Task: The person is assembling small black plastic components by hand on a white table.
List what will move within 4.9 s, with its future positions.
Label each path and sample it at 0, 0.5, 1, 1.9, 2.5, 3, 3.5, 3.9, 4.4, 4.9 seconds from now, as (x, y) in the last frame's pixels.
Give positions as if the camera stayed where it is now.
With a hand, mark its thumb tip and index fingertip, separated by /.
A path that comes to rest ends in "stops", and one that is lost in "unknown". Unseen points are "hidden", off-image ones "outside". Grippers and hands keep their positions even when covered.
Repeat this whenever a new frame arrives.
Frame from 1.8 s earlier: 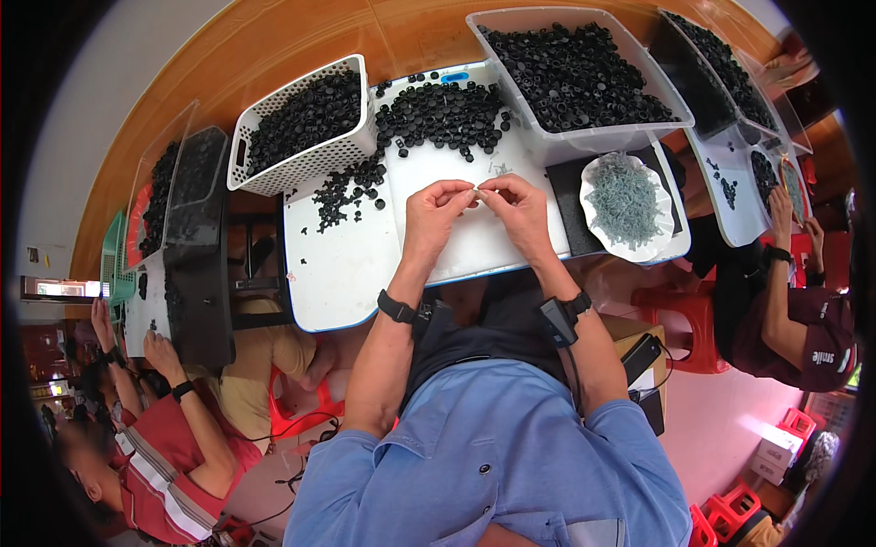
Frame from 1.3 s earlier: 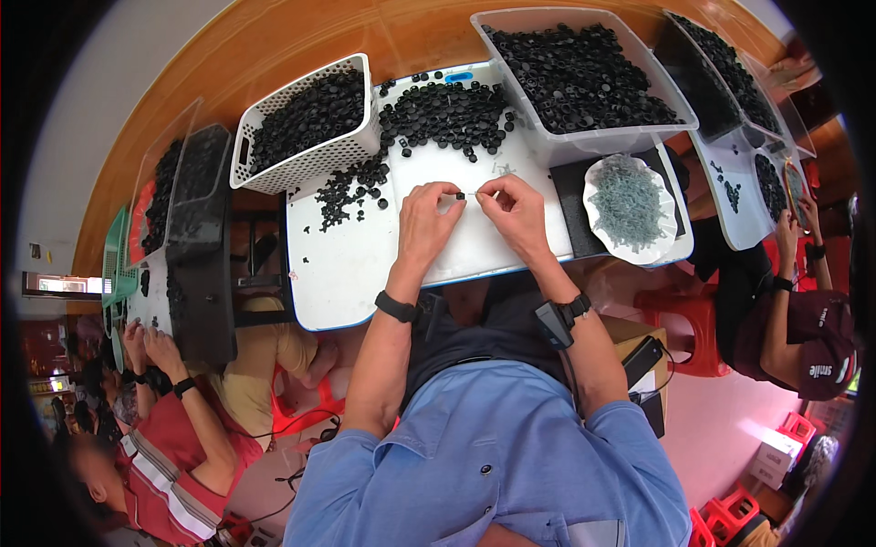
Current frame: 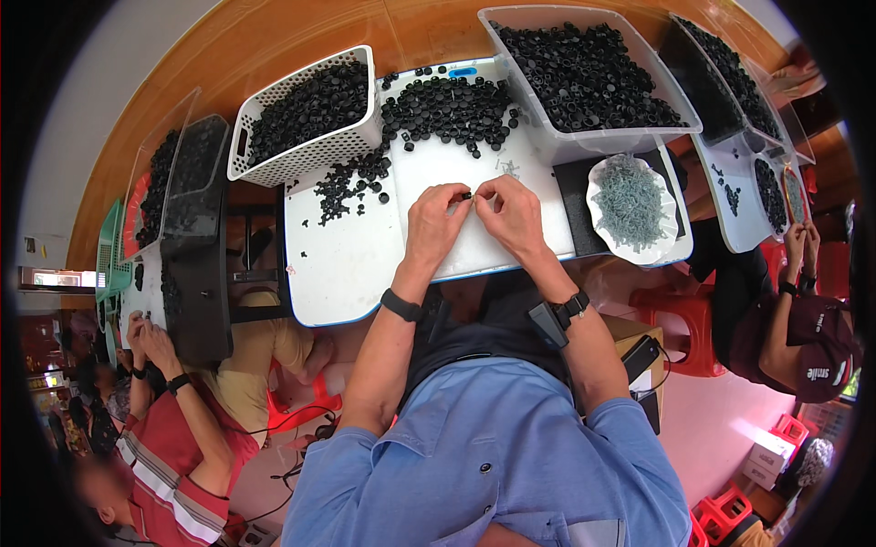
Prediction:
small black plastic insert: (465, 196) (466, 194) (471, 197) (477, 193) (486, 186) (487, 185) (479, 190) hidden hidden hidden
round black plastic cap: hidden hidden hidden (408, 147) (407, 146) (458, 180) (470, 193) stops
left hand: (468, 203)/(464, 188) (469, 200)/(462, 187) (471, 202)/(466, 190) (476, 201)/(473, 189) (412, 153)/(394, 145) (462, 187)/(454, 171) (475, 201)/(472, 185) stops

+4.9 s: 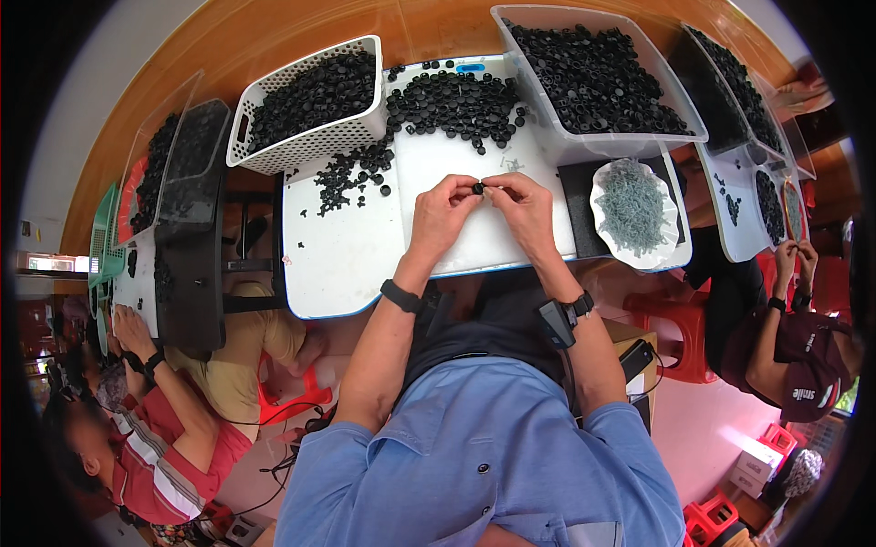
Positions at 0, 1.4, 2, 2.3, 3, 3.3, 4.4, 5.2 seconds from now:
round black plastic cap: (478, 189) (474, 192) (469, 185) (457, 179) hidden hidden hidden hidden
left hand: (478, 197)/(474, 181) (478, 199)/(476, 185) (470, 189)/(471, 181) (460, 183)/(461, 173) (418, 153)/(415, 145) (327, 95)/(316, 81) (468, 168)/(469, 155) (463, 158)/(463, 145)
right hand: (489, 190)/(486, 182) (487, 194)/(483, 187) (492, 190)/(491, 173) (497, 186)/(499, 177) (504, 183)/(501, 177) (510, 180)/(510, 172) (502, 176)/(502, 170) (502, 177)/(503, 171)

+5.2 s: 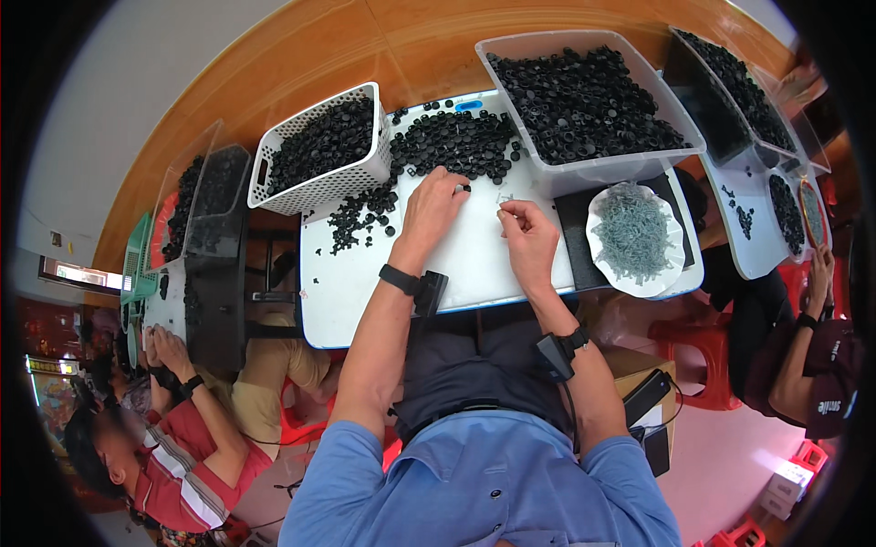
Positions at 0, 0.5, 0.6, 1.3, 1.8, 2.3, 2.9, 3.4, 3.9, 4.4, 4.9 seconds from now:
small black plastic insert: (465, 187) (494, 219) (492, 216) (492, 218) (493, 217) (491, 222) (490, 222) (481, 214) (482, 215) (491, 222) (500, 213)
thin grey pin: (501, 206) (500, 216) (498, 214) (495, 216) hidden hidden hidden hidden (490, 222) (495, 227) (493, 213)
left hand: (467, 196)/(466, 183) (493, 226)/(492, 212) (492, 225)/(491, 212) (494, 225)/(491, 213) (495, 224)/(493, 214) (495, 229)/(491, 218) (493, 228)/(490, 216) (484, 220)/(480, 208) (484, 224)/(483, 210) (491, 232)/(492, 218) (455, 193)/(465, 178)

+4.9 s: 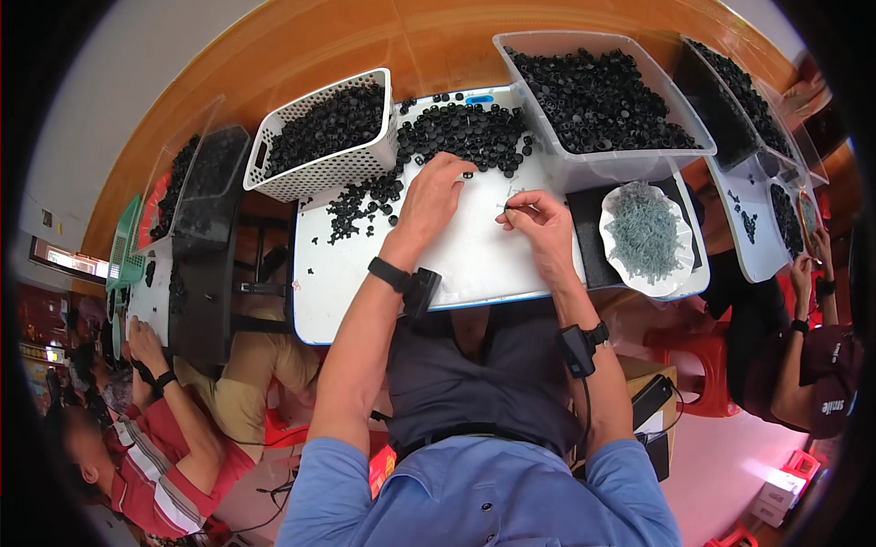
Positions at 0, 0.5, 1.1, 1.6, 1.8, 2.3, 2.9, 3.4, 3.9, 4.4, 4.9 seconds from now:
small black plastic insert: (508, 206) (507, 202) (503, 206) (491, 215) hidden hidden hidden hidden hidden hidden hidden
round black plastic cap: (468, 175) (457, 177) (471, 196) (484, 218) stops
left hand: (461, 185)/(472, 170) (463, 185)/(464, 175) (476, 207)/(475, 192) (489, 228)/(484, 213) (490, 230)/(485, 213) (486, 226)/(483, 211) (487, 225)/(484, 210) (488, 226)/(485, 212) (488, 226)/(485, 214) (487, 226)/(484, 213) (483, 220)/(486, 213)
right hand: (509, 211)/(508, 204) (507, 210)/(505, 200) (505, 213)/(502, 204) (498, 222)/(494, 209) (497, 223)/(493, 210) (497, 220)/(496, 211) (499, 217)/(496, 211) (499, 217)/(496, 212) (498, 219)/(496, 213) stops

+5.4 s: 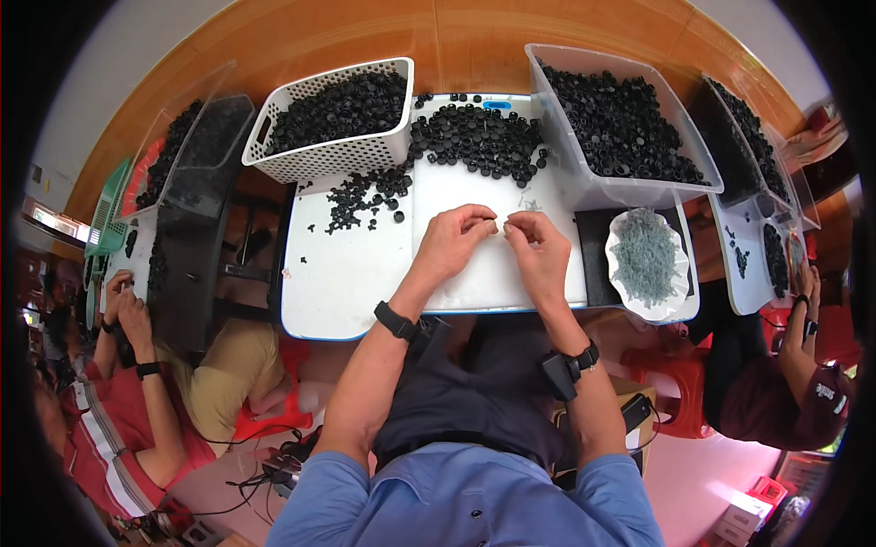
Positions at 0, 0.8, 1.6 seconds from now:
left hand: (489, 225)/(491, 219) (378, 102)/(376, 94) (414, 115)/(440, 128)
right hand: (509, 227)/(511, 219) (506, 230)/(505, 224) (440, 306)/(448, 255)

